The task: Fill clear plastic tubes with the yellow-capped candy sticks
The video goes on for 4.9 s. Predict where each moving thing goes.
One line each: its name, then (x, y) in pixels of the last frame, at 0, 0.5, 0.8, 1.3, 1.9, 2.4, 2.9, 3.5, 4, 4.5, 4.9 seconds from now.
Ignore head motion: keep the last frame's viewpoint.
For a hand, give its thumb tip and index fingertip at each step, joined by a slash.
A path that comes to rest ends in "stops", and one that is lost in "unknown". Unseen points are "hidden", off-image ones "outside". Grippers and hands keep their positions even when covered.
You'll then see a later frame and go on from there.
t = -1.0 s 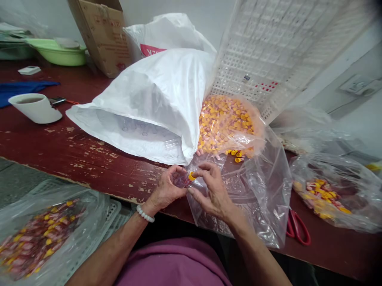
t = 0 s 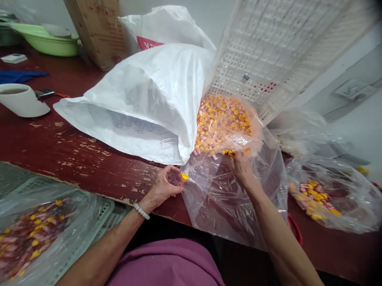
yellow-capped candy stick: (184, 177) (181, 180) (178, 182) (186, 177) (187, 181) (185, 178) (187, 179) (187, 179) hidden hidden hidden
yellow-capped candy stick: hidden hidden hidden hidden (190, 171) (180, 170) (182, 171) (183, 170) hidden hidden hidden
yellow-capped candy stick: hidden hidden hidden hidden hidden hidden hidden hidden (176, 171) (171, 174) (170, 177)
right hand: (231, 157)/(229, 154) (187, 181)/(186, 176) (180, 191)/(180, 181) (222, 153)/(220, 150) (189, 173)/(186, 167) (195, 179)/(181, 171) (214, 153)/(212, 153) (217, 154)/(216, 152) (173, 171)/(176, 168) (171, 181)/(168, 171) (169, 189)/(169, 177)

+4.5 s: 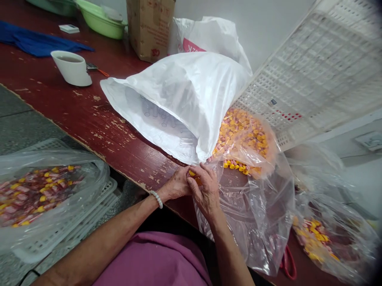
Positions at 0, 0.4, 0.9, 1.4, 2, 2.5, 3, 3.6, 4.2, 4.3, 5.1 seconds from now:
bunch of clear plastic tubes: (192, 175) (190, 179) (182, 181) (89, 170) hidden hidden hidden hidden hidden hidden hidden
bunch of clear plastic tubes: hidden hidden hidden hidden hidden hidden hidden (185, 142) (179, 140) (180, 140) (166, 149)
left hand: (197, 187)/(199, 176) (196, 186)/(195, 180) (190, 197)/(191, 188) (106, 179)/(103, 173) unknown
right hand: (191, 179)/(190, 170) (186, 186)/(189, 175) (177, 200)/(190, 169) (150, 195)/(161, 164) (149, 177)/(144, 169) (187, 142)/(182, 133) (187, 147)/(182, 139) (188, 148)/(184, 139) (175, 147)/(177, 134) (174, 146)/(177, 136) (165, 160)/(171, 137)

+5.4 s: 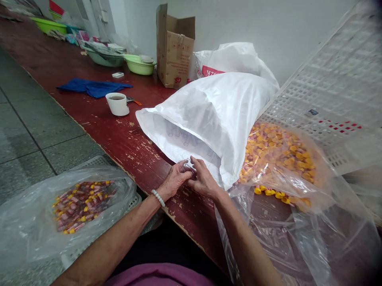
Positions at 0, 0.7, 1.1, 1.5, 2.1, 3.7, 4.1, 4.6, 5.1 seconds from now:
bunch of clear plastic tubes: (189, 167) (187, 181) (204, 187) (200, 189) (198, 187) (229, 215) (211, 182) (182, 168) (198, 185)
yellow-capped candy stick: hidden hidden hidden hidden hidden (232, 187) (217, 177) (188, 161) (206, 180)
left hand: (195, 174)/(194, 162) (195, 184)/(195, 181) (203, 189)/(208, 188) (207, 201)/(208, 180) (206, 196)/(205, 180) (228, 229)/(239, 222) (209, 195)/(218, 182) (189, 177)/(191, 163) (202, 200)/(208, 185)
right hand: (188, 179)/(189, 157) (230, 199)/(223, 191) (221, 201)/(220, 196) (205, 198)/(203, 181) (276, 197)/(273, 189) (240, 192)/(235, 182) (238, 190)/(234, 183) (196, 179)/(193, 172) (219, 184)/(216, 183)

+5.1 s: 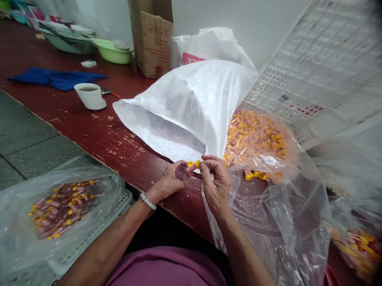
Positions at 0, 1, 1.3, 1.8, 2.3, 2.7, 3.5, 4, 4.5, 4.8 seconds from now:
bunch of clear plastic tubes: (183, 172) (207, 186) (199, 181) (207, 187) (215, 195) (213, 192) (210, 189) (205, 192) (205, 196) (200, 192)
yellow-capped candy stick: (190, 166) (213, 188) (205, 180) (212, 189) (220, 200) (219, 194) hidden hidden hidden hidden
yellow-capped candy stick: (196, 165) (215, 179) (207, 172) (215, 180) (224, 193) (222, 187) hidden hidden hidden hidden
yellow-capped candy stick: hidden hidden hidden (257, 184) (219, 191) (215, 184) hidden hidden hidden hidden
yellow-capped candy stick: hidden hidden hidden hidden (258, 179) (243, 169) (212, 184) hidden hidden hidden
left hand: (187, 184)/(192, 170) (207, 198)/(215, 183) (205, 195)/(208, 177) (205, 198)/(217, 184) (211, 205)/(224, 197) (214, 207)/(223, 195) (210, 205)/(218, 191) (205, 208)/(217, 195) (204, 210)/(215, 198) (200, 206)/(212, 194)
right hand: (200, 167)/(198, 166) (229, 163)/(224, 156) (250, 174)/(251, 171) (252, 181)/(252, 177) (249, 176)/(243, 173) (242, 169)/(235, 165) (201, 209)/(212, 187) (204, 211)/(218, 178) (205, 209)/(211, 184) (203, 207)/(208, 177)

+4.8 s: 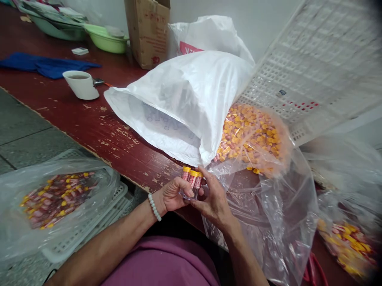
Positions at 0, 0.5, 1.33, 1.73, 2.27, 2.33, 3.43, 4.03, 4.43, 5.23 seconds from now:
bunch of clear plastic tubes: (191, 183) (175, 184) (153, 186) (69, 193) hidden hidden hidden hidden hidden hidden
left hand: (190, 195)/(203, 185) (178, 199)/(181, 193) (155, 197)/(162, 185) (82, 192)/(87, 185) unknown
right hand: (193, 197)/(199, 168) (168, 202)/(171, 171) (152, 200)/(154, 173) (139, 188)/(141, 168) (141, 185)/(140, 174) (142, 183)/(140, 173) (191, 125)/(200, 120) (186, 138)/(187, 136) (191, 142)/(187, 136) (190, 147)/(181, 144)

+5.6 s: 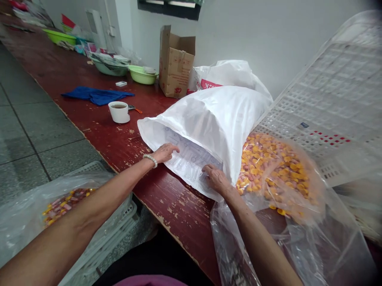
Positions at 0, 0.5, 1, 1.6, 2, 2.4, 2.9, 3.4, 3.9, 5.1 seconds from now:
bunch of clear plastic tubes: hidden hidden (189, 167) (193, 165) (189, 171) (184, 175) (185, 177) (188, 183) (201, 190) (207, 193)
left hand: (170, 154)/(180, 154) (170, 155)/(174, 154) (177, 164)/(184, 162) (189, 170)/(190, 165) (194, 181)/(197, 165) (192, 182)/(190, 168) (194, 187)/(194, 174) (195, 195)/(196, 182) (210, 206)/(206, 187) (218, 207)/(212, 190)
right hand: (210, 176)/(202, 172) (211, 172)/(210, 165) (193, 170)/(200, 171) (197, 167)/(196, 163) (189, 173)/(196, 161) (186, 183)/(191, 168) (207, 179)/(205, 171) (199, 191)/(196, 180) (210, 195)/(211, 185) (271, 202)/(277, 200)

